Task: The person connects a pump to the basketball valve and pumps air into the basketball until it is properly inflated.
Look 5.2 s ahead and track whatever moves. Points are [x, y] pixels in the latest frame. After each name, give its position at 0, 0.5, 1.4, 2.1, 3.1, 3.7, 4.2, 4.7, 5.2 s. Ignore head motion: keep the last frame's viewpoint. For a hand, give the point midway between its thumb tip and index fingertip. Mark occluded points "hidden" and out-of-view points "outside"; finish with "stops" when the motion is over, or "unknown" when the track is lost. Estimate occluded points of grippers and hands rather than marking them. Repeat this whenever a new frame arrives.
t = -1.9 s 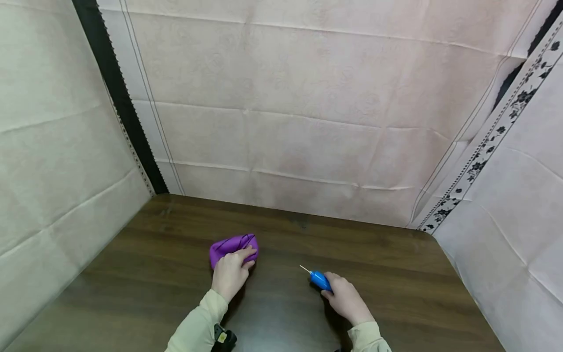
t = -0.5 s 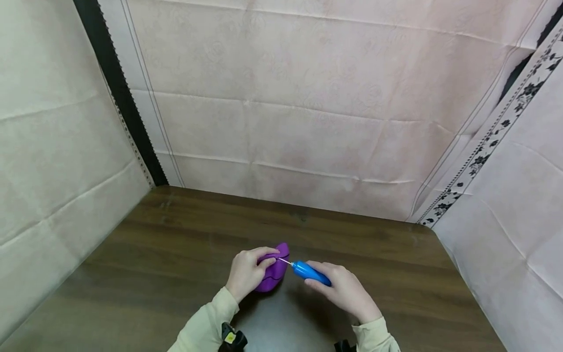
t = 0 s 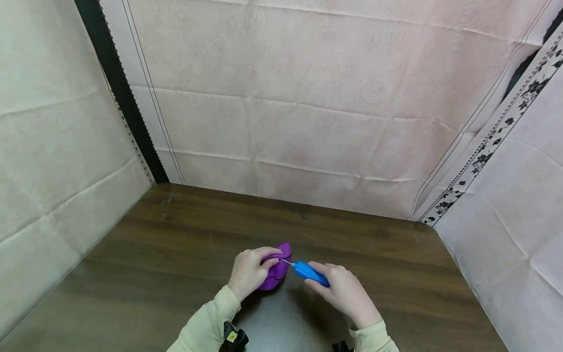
blue hand pump with black plunger: [319, 278] [319, 288] [317, 289] [312, 289] [305, 290] [311, 280] [319, 275] [318, 278] [314, 279]
left hand: [279, 256] [286, 265] [287, 268] [288, 268] [285, 267] [284, 260] [286, 263] [288, 270] [283, 266]
right hand: [303, 277] [309, 285] [307, 284] [300, 284] [292, 280] [296, 276] [303, 272] [303, 276] [297, 273]

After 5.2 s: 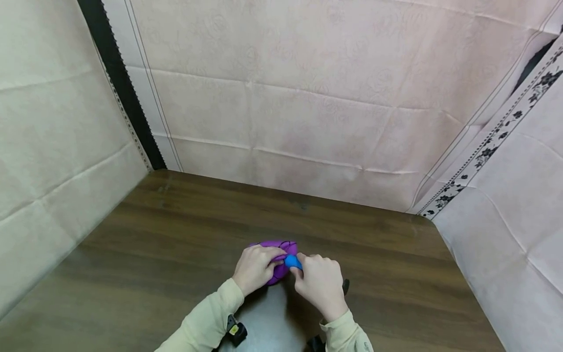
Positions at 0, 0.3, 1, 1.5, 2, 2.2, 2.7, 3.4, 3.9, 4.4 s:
purple deflated basketball: [276, 261] [276, 262] [274, 262] [276, 262] [239, 226] [241, 234] [242, 236] [238, 245] [233, 244] [233, 245]
blue hand pump with black plunger: [311, 271] [308, 274] [321, 278] [320, 283] [279, 256] [274, 268] [282, 268] [288, 265] [283, 251] [282, 252]
left hand: [281, 258] [284, 255] [287, 270] [286, 274] [253, 228] [254, 232] [255, 239] [300, 267] [292, 254] [295, 255]
right hand: [294, 265] [293, 269] [311, 278] [314, 289] [314, 275] [295, 277] [295, 283] [304, 268] [342, 261] [319, 256]

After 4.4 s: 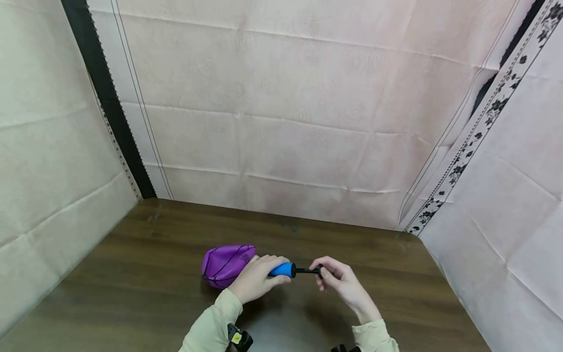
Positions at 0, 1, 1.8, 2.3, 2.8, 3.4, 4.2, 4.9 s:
right hand: [313, 270] [332, 271] [304, 268] [325, 271] [297, 276] [321, 271] [332, 259] [300, 263]

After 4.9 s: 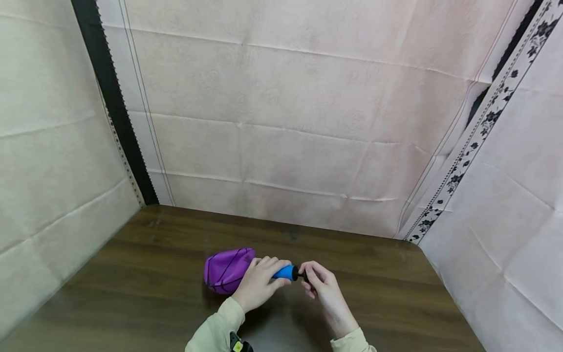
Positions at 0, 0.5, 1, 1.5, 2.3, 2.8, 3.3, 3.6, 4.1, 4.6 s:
right hand: [301, 268] [327, 266] [301, 271] [325, 264] [325, 259] [298, 269] [326, 263] [301, 269] [325, 264] [303, 270]

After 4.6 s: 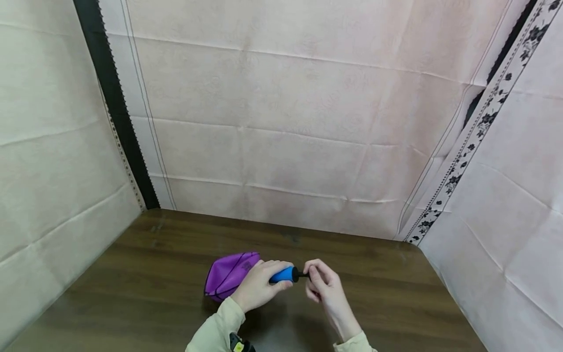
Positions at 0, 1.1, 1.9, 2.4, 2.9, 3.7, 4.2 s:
purple deflated basketball: [230, 275] [227, 269] [225, 268] [230, 270] [224, 268] [222, 267] [228, 269]
blue hand pump with black plunger: [278, 275] [272, 274] [264, 263] [274, 275] [264, 269] [260, 266] [270, 277]
left hand: [292, 275] [284, 276] [277, 266] [285, 278] [276, 270] [272, 269] [282, 282]
right hand: [306, 270] [291, 280] [309, 278] [297, 286] [310, 283] [313, 287] [286, 299]

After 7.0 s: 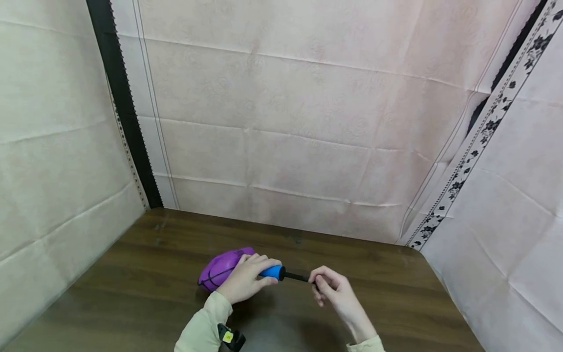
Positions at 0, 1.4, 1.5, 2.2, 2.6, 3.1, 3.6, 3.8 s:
blue hand pump with black plunger: [267, 271] [278, 282] [277, 279] [273, 281] [271, 280] [268, 277] [270, 281] [261, 274]
left hand: [280, 273] [292, 282] [289, 279] [286, 283] [283, 284] [281, 281] [283, 284] [274, 276]
right hand: [311, 280] [298, 284] [303, 282] [299, 286] [298, 291] [298, 284] [301, 286] [315, 284]

